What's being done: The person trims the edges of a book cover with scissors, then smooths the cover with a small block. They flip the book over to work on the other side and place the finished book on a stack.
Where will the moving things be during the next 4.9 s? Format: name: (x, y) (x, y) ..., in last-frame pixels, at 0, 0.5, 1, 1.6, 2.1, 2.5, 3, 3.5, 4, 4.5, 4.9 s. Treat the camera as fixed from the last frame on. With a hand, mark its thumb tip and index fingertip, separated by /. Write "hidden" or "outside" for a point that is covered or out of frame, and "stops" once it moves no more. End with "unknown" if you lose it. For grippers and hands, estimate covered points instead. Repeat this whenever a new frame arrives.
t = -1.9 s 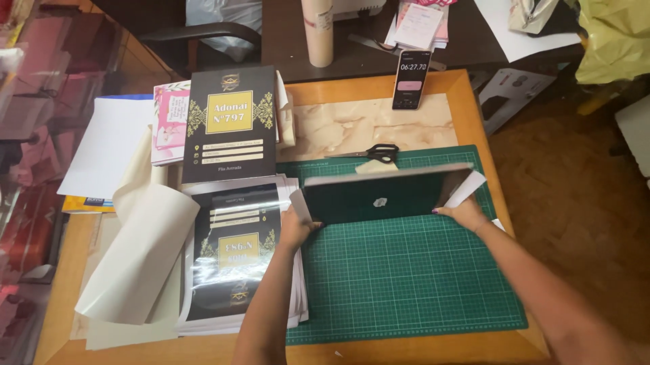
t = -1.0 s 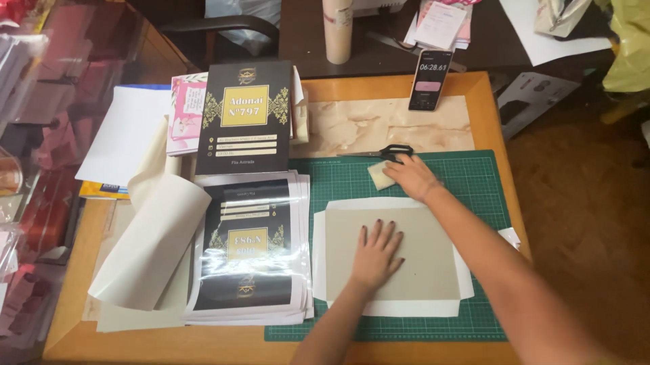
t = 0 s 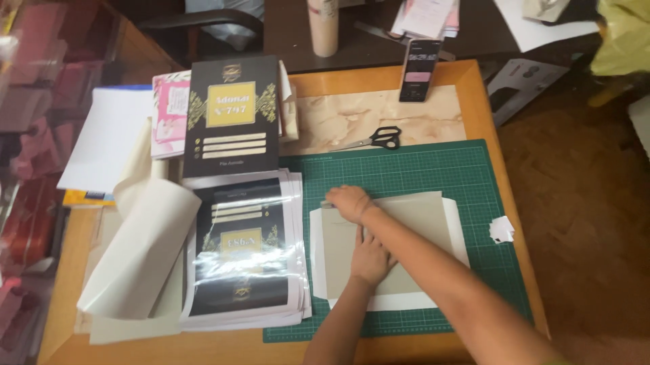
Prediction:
small cream smoothing block: (331, 202) (375, 197) (384, 194) (358, 194) (369, 186) (371, 216) (368, 215) (347, 218) (339, 215) (340, 215) (378, 213)
left hand: (402, 255)/(396, 230) (403, 252)/(398, 227) (401, 251)/(396, 226) (407, 250)/(403, 226) (403, 254)/(402, 229) (401, 255)/(396, 235) (401, 259)/(395, 237) (401, 262)/(397, 239) (398, 264)/(396, 245) (400, 260)/(398, 242) (401, 256)/(396, 237)
right hand: (331, 205)/(332, 204) (375, 200)/(376, 198) (382, 197)/(386, 195) (357, 197)/(358, 190) (371, 188)/(370, 185) (377, 220)/(373, 217) (367, 234)/(357, 217) (341, 225)/(334, 217) (336, 218)/(330, 214) (339, 219)/(328, 213) (382, 224)/(367, 210)

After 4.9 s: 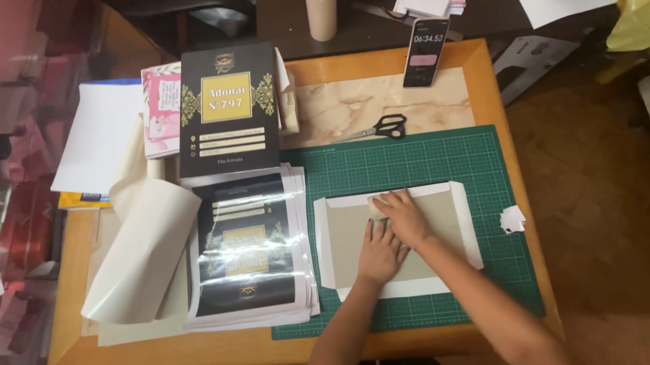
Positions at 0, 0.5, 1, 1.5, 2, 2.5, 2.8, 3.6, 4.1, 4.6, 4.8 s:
black-wrapped grey cover board: (396, 239) (394, 243) (393, 241) (393, 242) (393, 240) (394, 242) (394, 241) (394, 238) (395, 234) (417, 162) (417, 173)
small cream smoothing block: (385, 205) (420, 201) (427, 194) (424, 193) (414, 202) (435, 195) (368, 200) (413, 147) stops
left hand: (409, 248)/(403, 228) (409, 250)/(406, 224) (409, 249)/(406, 224) (410, 249)/(406, 223) (408, 247)/(405, 222) (409, 249)/(405, 224) (410, 250)/(406, 227) (397, 258)/(392, 225) (397, 254)/(392, 224) (411, 271)/(404, 223) (369, 220)/(380, 213)
right hand: (389, 215)/(373, 202) (420, 207)/(406, 194) (429, 199)/(417, 188) (432, 199)/(418, 189) (421, 205)/(404, 198) (436, 196)/(428, 193) (375, 210)/(360, 203) (384, 199)/(382, 187) (374, 193)/(377, 186) (467, 139)/(471, 120) (471, 149)/(470, 129)

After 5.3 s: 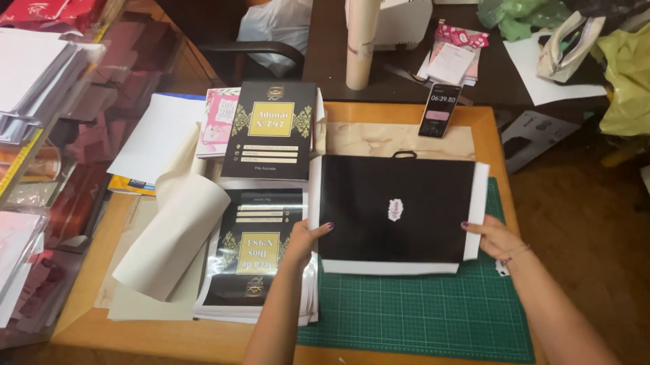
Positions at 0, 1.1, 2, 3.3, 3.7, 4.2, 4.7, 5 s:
black-wrapped grey cover board: (396, 211) (405, 258) (407, 249) (394, 262) stops
small cream smoothing block: (420, 188) (420, 188) (420, 188) (416, 201) (396, 215) (344, 211) (392, 215) (420, 212)
left hand: (337, 225)/(332, 223) (332, 237)/(340, 234) (336, 236)/(342, 230) (406, 280)/(402, 252) (406, 282)/(403, 253) (407, 281)/(402, 255) (407, 277)/(401, 250) (406, 276)/(400, 248)
right hand: (460, 226)/(456, 210) (463, 245)/(451, 242) (465, 241)/(457, 233) (421, 207)/(412, 192) (393, 221)/(390, 211) (340, 212)/(337, 209) (384, 220)/(389, 213) (411, 215)/(417, 208)

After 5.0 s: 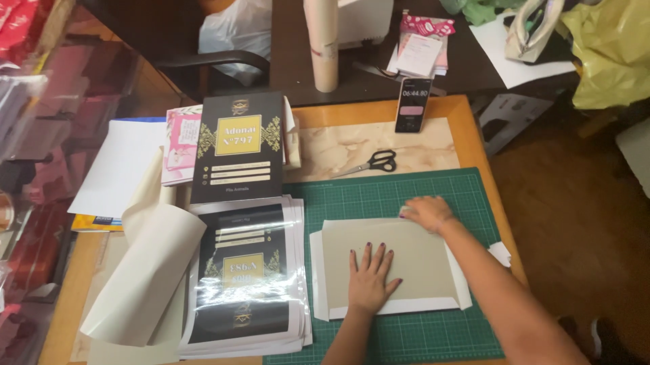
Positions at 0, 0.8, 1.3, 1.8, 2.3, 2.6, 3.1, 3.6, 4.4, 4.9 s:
small cream smoothing block: (408, 211) (366, 239) (368, 230) (373, 236) (346, 214) (354, 248) (350, 249) (343, 235) (376, 217) (395, 215)
left hand: (401, 279)/(392, 251) (402, 279)/(391, 255) (397, 280)/(389, 252) (399, 290)/(389, 264) (399, 295)/(392, 266) (400, 293)/(389, 266) (394, 291)/(391, 266) (399, 295)/(391, 271) (398, 298)/(389, 269) (396, 296)/(387, 266)
right hand: (399, 214)/(404, 205) (370, 242)/(366, 240) (366, 235)/(360, 230) (369, 246)/(363, 237) (357, 215)/(343, 214) (358, 251)/(346, 242) (350, 256)/(334, 242) (355, 238)/(332, 231) (386, 223)/(367, 216) (408, 221)/(391, 209)

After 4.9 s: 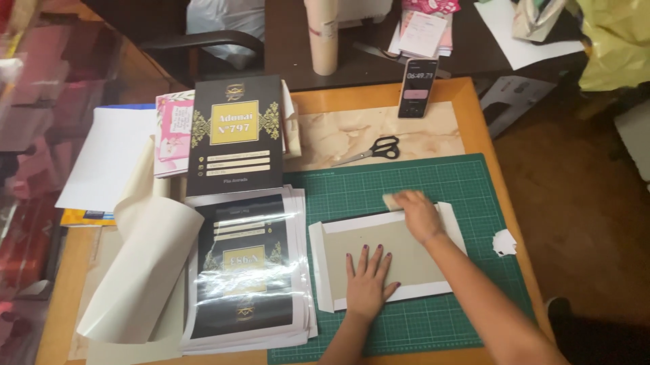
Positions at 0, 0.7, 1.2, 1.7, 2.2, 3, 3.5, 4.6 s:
small cream smoothing block: (396, 202) (417, 222) (421, 229) (367, 220) (346, 230) (407, 216) (402, 217) (400, 173)
left hand: (399, 283)/(390, 254) (397, 282)/(389, 253) (396, 283)/(389, 254) (398, 281)/(389, 253) (400, 283)/(389, 258) (397, 283)/(389, 254) (397, 283)/(389, 254) (406, 294)/(389, 254)
right hand: (409, 208)/(392, 196) (421, 229)/(407, 214) (432, 235)/(410, 224) (372, 230)/(363, 229) (351, 236)/(342, 238) (411, 222)/(401, 212) (407, 221)/(397, 215) (362, 218)/(366, 206)

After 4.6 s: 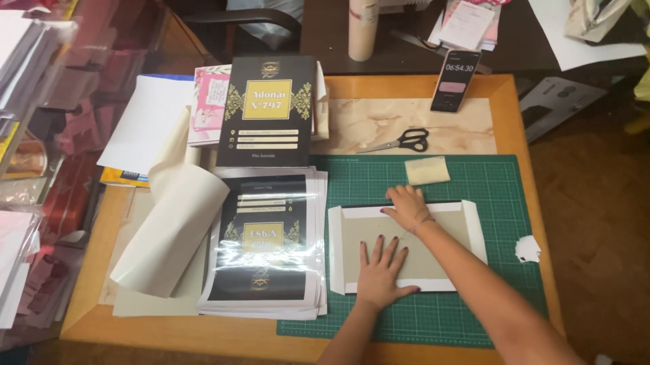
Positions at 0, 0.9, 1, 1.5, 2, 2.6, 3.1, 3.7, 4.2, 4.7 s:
black-wrapped grey cover board: (405, 247) (414, 246) (408, 260) (398, 268) (395, 172) (393, 259) (392, 259) (396, 261) (395, 265) (396, 267)
small cream smoothing block: (427, 170) (427, 170) (427, 170) (427, 170) (427, 170) (427, 170) (416, 171) (393, 183) (382, 191) (388, 210)
left hand: (419, 290)/(406, 248) (363, 235)/(377, 219) (355, 229)/(364, 211) (343, 227)/(354, 217) (346, 204)/(338, 206) (342, 227)/(354, 214) (404, 255)/(398, 230) (412, 266)/(407, 234) stops
right hand: (381, 210)/(387, 199) (440, 214)/(443, 202) (436, 227)/(436, 219) (425, 222)/(415, 214) (416, 206)/(420, 200) (427, 208)/(414, 196) (420, 175)/(410, 152) (393, 187)/(389, 180) (390, 194)/(385, 193) (393, 210)/(385, 213)

